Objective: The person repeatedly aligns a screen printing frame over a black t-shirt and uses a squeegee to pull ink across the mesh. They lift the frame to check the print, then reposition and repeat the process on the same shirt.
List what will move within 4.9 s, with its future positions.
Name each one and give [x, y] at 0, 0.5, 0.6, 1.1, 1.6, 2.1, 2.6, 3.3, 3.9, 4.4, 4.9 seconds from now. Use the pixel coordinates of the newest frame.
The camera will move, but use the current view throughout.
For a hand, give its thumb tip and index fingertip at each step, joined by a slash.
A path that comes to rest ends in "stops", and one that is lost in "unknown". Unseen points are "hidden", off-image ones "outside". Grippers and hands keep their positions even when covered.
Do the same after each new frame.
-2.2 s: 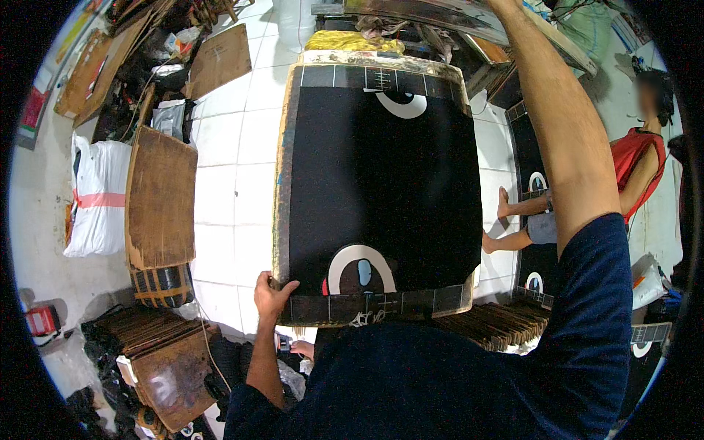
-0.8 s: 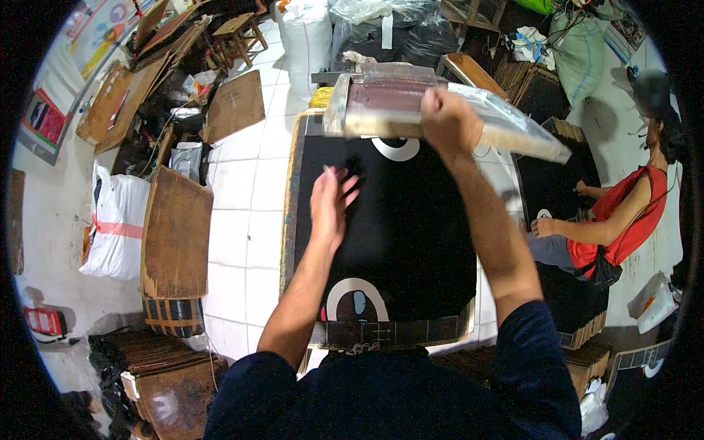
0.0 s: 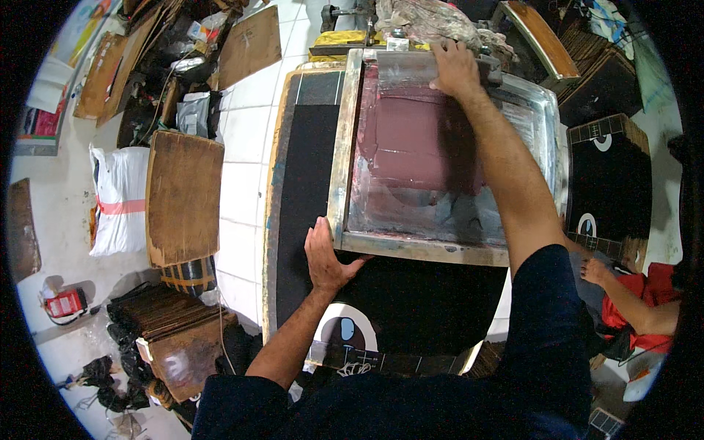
hinged screen printing frame: [445, 159] [447, 162] [448, 162] [449, 167] [450, 164] [448, 161] [444, 168] [447, 165] [444, 161] [451, 165] [467, 122]
squeegee: [438, 68] [421, 88] [415, 101] [438, 135] [436, 141] [438, 136] [437, 131] [439, 136] [438, 78] [446, 163] [531, 53]
left hand: [367, 256]/[325, 220] [364, 257]/[324, 221] [363, 257]/[324, 220] [366, 252]/[325, 217] [366, 254]/[326, 218] [367, 257]/[327, 219] [367, 256]/[327, 219] [364, 250]/[322, 211] [361, 252]/[321, 214] [362, 249]/[318, 208] [301, 193]/[250, 150]
right hand: [433, 82]/[434, 43] [408, 96]/[408, 76] [407, 111]/[403, 92] [438, 139]/[432, 125] [435, 145]/[432, 124] [440, 133]/[434, 113] [438, 144]/[434, 114] [437, 140]/[439, 120] [432, 92]/[434, 70] [449, 175]/[444, 155] [544, 95]/[555, 63]

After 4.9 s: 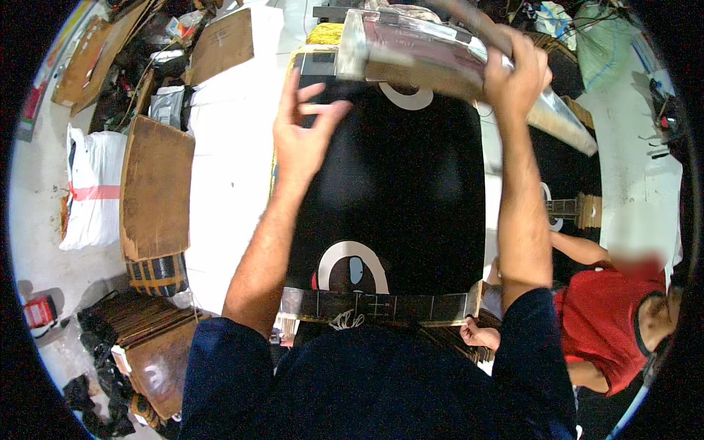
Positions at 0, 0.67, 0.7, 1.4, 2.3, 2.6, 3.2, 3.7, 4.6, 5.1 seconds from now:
hinged screen printing frame: [451, 64] [447, 16] [451, 16] [456, 3] [487, 22] [483, 17] [472, 23] [494, 31] [483, 11] [480, 78]
squeegee: [484, 27] outside outside outside hidden hidden hidden hidden hidden [465, 28]
board with black printed shirt: hidden [285, 222] [285, 223] [239, 202] [335, 193] [340, 185] [387, 184] [372, 200] [376, 188] [381, 197]
left hand: [332, 118]/[289, 85] [272, 293]/[269, 287] [271, 294]/[267, 286] [217, 250]/[215, 247] [458, 305]/[473, 290] [282, 270]/[260, 270] [258, 262]/[267, 274] [273, 272]/[264, 273] [280, 255]/[259, 259] [310, 116]/[322, 111]
right hand: [492, 48]/[496, 31] outside outside outside outside outside outside outside outside [481, 49]/[486, 29]

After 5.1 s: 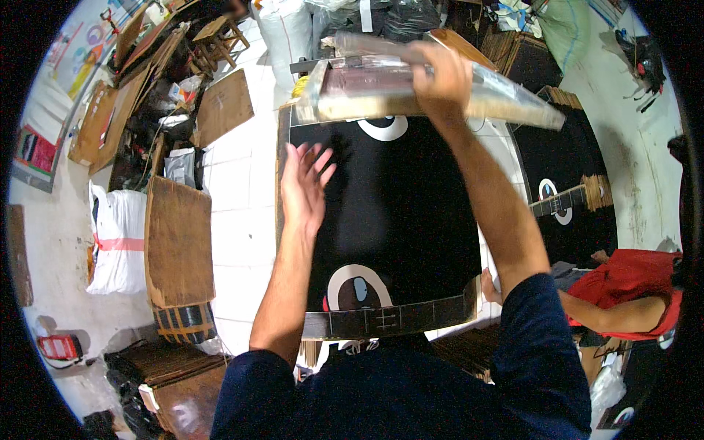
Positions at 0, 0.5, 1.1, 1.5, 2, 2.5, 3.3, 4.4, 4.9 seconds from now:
hinged screen printing frame: [424, 90] [407, 141] [404, 146] [404, 147] [405, 146] [405, 144] [405, 144] [405, 32] [402, 38]
squeegee: [398, 52] [401, 135] [394, 137] [389, 97] [397, 146] [397, 126] [399, 149] outside outside
left hand: [293, 156]/[307, 152] [346, 212]/[316, 206] [361, 228]/[325, 200] [361, 229]/[325, 202] [362, 223]/[325, 197] [358, 219]/[325, 197] [357, 219]/[321, 195] [302, 326]/[303, 326] [294, 336]/[294, 334]
right hand: [418, 65]/[414, 47] [404, 144]/[398, 128] [396, 141]/[390, 125] [388, 102]/[383, 89] [400, 153]/[394, 139] [393, 134]/[392, 117] [401, 153]/[397, 141] outside outside

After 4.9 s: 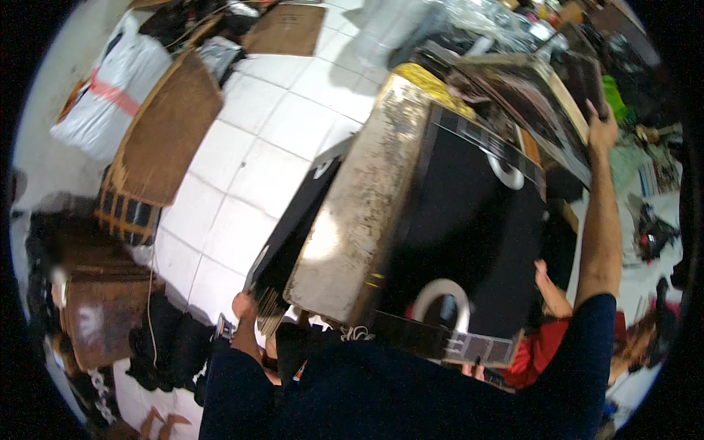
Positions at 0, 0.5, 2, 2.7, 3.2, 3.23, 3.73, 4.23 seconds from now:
hinged screen printing frame: [528, 110] [527, 107] [543, 125] [555, 137] [555, 135] [555, 134] [554, 142] [557, 129]
board with black printed shirt: [299, 220] [320, 195] [367, 207] [393, 239] [395, 239] [395, 239] [400, 230] [399, 221]
left hand: [250, 293]/[249, 291] [294, 195]/[292, 187] [231, 261]/[236, 277] [273, 264]/[270, 279] [295, 286]/[269, 277] [295, 285]/[269, 277] [298, 274]/[270, 257] [295, 271]/[264, 257]
right hand: [590, 102]/[599, 98] [586, 90]/[596, 88] [579, 95]/[590, 91] [583, 108]/[591, 106] [587, 96]/[595, 95] [587, 95]/[595, 95] [589, 89]/[599, 85] [593, 82]/[603, 78]

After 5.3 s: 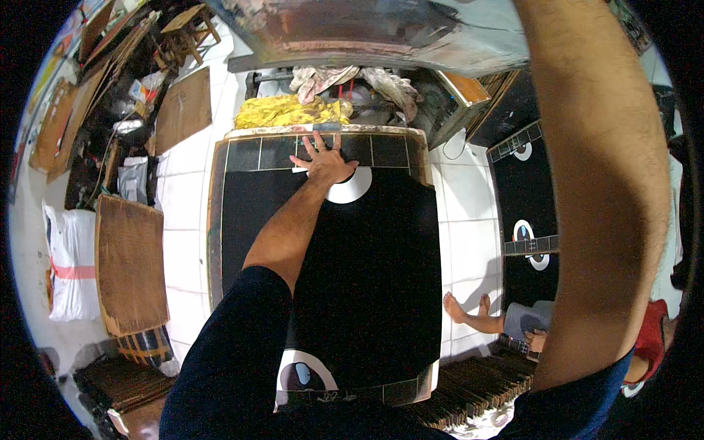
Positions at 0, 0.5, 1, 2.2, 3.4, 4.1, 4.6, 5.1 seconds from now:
hinged screen printing frame: [385, 31] [386, 60] [387, 122] [364, 200] [364, 205] [359, 201] [372, 208] [381, 140]
squeegee: hidden hidden [367, 5] [357, 199] [355, 182] [346, 140] [365, 234] [393, 44]
board with black printed shirt: [328, 264] [331, 267] [317, 305] stops
left hand: [359, 166]/[337, 133] [353, 150]/[333, 129] [241, 165]/[254, 156] [311, 300]/[259, 272] [302, 297]/[261, 266] [300, 300]/[260, 266] [298, 296]/[259, 260] [238, 247]/[202, 205]

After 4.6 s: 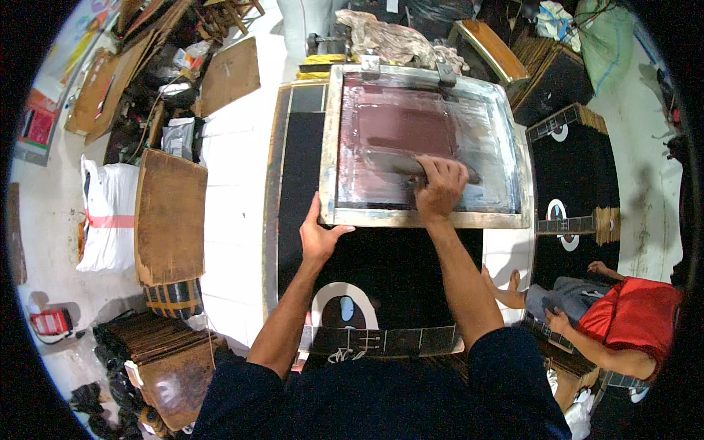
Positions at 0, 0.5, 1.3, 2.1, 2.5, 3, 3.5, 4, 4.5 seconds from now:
hinged screen printing frame: [426, 148] [444, 71] [418, 32] [437, 30] [446, 26] [447, 22] [452, 27] [439, 27] [452, 30]
squeegee: [420, 167] [452, 4] outside outside outside outside outside outside hidden
board with black printed shirt: hidden hidden [292, 251] [231, 237] [222, 312] [305, 234] [322, 207] [394, 221] [371, 244]
left hand: [352, 227]/[318, 191] [309, 162]/[273, 130] [286, 318]/[284, 316] [211, 250]/[206, 251] [231, 337]/[227, 334] [419, 320]/[429, 306] [226, 290]/[237, 297] [280, 278]/[290, 286] [283, 315]/[269, 311]
right hand: [424, 173]/[420, 158] [476, 30]/[476, 2] outside outside outside outside outside outside outside

